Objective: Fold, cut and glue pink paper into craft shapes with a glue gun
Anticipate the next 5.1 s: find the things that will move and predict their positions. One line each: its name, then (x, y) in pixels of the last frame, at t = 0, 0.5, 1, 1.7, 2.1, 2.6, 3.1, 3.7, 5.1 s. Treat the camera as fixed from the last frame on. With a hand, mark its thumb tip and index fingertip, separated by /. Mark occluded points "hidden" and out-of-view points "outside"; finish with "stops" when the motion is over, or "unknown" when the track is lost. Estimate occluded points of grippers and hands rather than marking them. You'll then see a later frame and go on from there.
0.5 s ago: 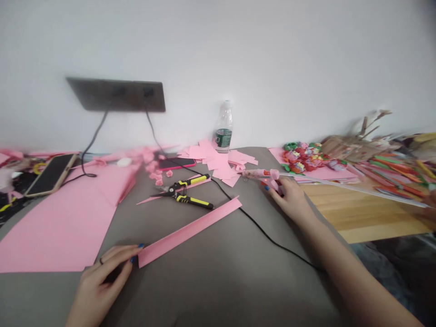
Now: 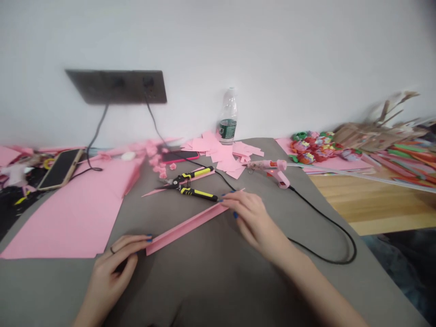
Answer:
left hand: (135, 250)/(149, 246) (138, 252)/(153, 251) (151, 239)/(161, 246) (174, 231)/(179, 237) (170, 236)/(175, 241) (165, 238)/(176, 242) (167, 236)/(176, 241) (173, 228)/(177, 238) (173, 229)/(176, 238)
right hand: (242, 214)/(221, 206) (227, 227)/(210, 225) (224, 226)/(208, 225) (225, 221)/(209, 223) (224, 220)/(210, 224) (223, 220)/(211, 223) (235, 208)/(225, 212) (230, 202)/(231, 207) (231, 204)/(232, 207)

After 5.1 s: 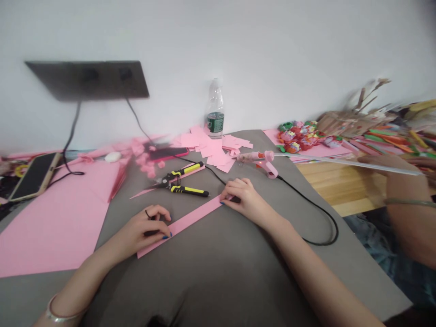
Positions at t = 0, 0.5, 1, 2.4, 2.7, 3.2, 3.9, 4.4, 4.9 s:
left hand: (165, 229)/(168, 238) (151, 238)/(154, 247) (138, 246)/(143, 255) (135, 246)/(152, 250) (135, 246)/(151, 249) (134, 249)/(162, 236) (142, 244)/(179, 232) (139, 246)/(186, 225) (140, 241)/(187, 225)

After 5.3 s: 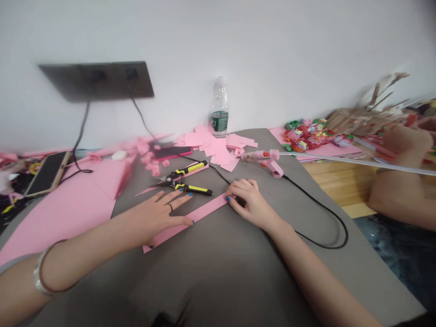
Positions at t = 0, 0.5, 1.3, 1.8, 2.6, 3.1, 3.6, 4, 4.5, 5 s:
folded pink paper strip: (193, 215) (193, 216) (193, 217) (193, 218) (185, 230) stops
left hand: (146, 238)/(191, 222) (149, 236)/(180, 231) (143, 244)/(158, 246) (177, 224)/(174, 222) (161, 235)/(166, 229) (157, 250)/(180, 237) (164, 263)/(179, 240) (150, 269)/(163, 243) (150, 268)/(162, 243) (160, 270)/(169, 242)
right hand: (230, 197)/(228, 201) (230, 197)/(227, 201) (229, 197)/(228, 201) (228, 197)/(228, 201) (212, 230)/(197, 223) (197, 254)/(186, 237) (231, 235)/(213, 224) (240, 237)/(223, 217) (252, 226)/(238, 217) (236, 226)/(234, 217)

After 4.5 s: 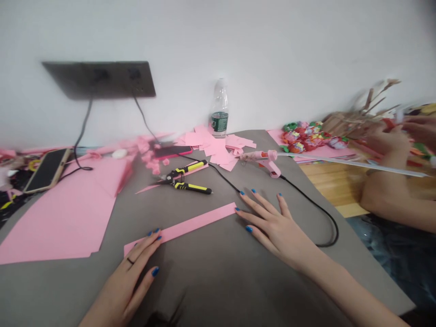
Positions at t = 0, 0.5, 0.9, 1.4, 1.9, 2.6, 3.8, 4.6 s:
folded pink paper strip: (184, 228) (184, 228) (183, 228) (183, 227) (182, 229) (181, 229) (184, 241) (192, 222)
left hand: (150, 264)/(161, 240) (159, 266)/(169, 238) (170, 264)/(178, 238) (179, 264)/(181, 237) (171, 271)/(169, 239) (155, 270)/(165, 241) (177, 243)/(179, 248) (139, 194)/(141, 189)
right hand: (250, 224)/(236, 215) (234, 224)/(232, 215) (221, 226)/(217, 212) (195, 255)/(186, 230) (222, 242)/(202, 226) (241, 233)/(227, 215) (198, 240)/(194, 243) (196, 189)/(190, 191)

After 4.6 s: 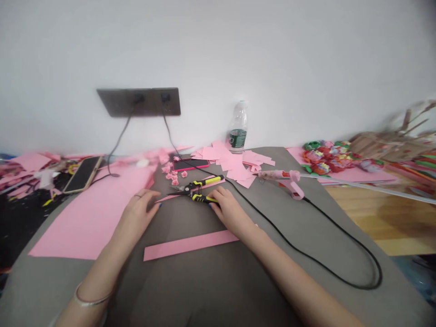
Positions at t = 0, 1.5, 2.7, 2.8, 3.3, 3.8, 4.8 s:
narrow folded pink paper strip: (200, 188) (245, 212) (267, 230) (267, 229) (264, 248) (266, 227) (206, 195)
black and yellow scissors: (195, 191) (203, 203) stops
left hand: (159, 202)/(161, 197) (193, 229)/(195, 235) (188, 222)/(193, 230) (191, 223)/(196, 231) (186, 221)/(192, 225) (193, 225)/(194, 234) (163, 204)/(157, 205)
right hand: (213, 203)/(208, 204) (239, 209)/(234, 215) (251, 226)/(240, 228) (248, 223)/(239, 226) (239, 238)/(233, 238) (248, 221)/(240, 229) (292, 189)/(300, 193)

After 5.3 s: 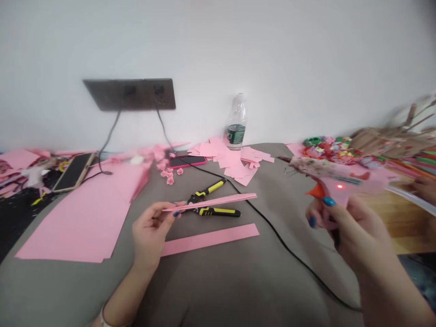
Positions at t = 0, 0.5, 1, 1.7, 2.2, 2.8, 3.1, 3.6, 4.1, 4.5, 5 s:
pink hot glue gun: (337, 180) (246, 219) (236, 219) (235, 220) (235, 220) (239, 224) (241, 226) (239, 224) (239, 225) (242, 226) (257, 222)
narrow folded pink paper strip: (212, 202) (210, 209) (192, 215) (193, 218) (194, 218) (203, 216) (204, 216) (203, 216) (204, 215) (208, 213) (204, 216)
left hand: (177, 208)/(174, 208) (183, 217)/(184, 215) (183, 220)/(184, 218) (183, 222)/(181, 223) (183, 221)/(183, 222) (183, 221)/(182, 222) (183, 222)/(183, 224) (185, 222)/(184, 224) (185, 222)/(184, 224) (183, 221)/(182, 223) (181, 221)/(180, 223)
right hand: (317, 196)/(318, 209) (247, 237)/(236, 245) (238, 237)/(238, 254) (240, 238)/(255, 263) (242, 238)/(255, 263) (246, 242)/(277, 271) (250, 242)/(272, 272) (245, 242)/(277, 273) (247, 242)/(284, 273) (247, 243)/(275, 272) (256, 243)/(287, 273)

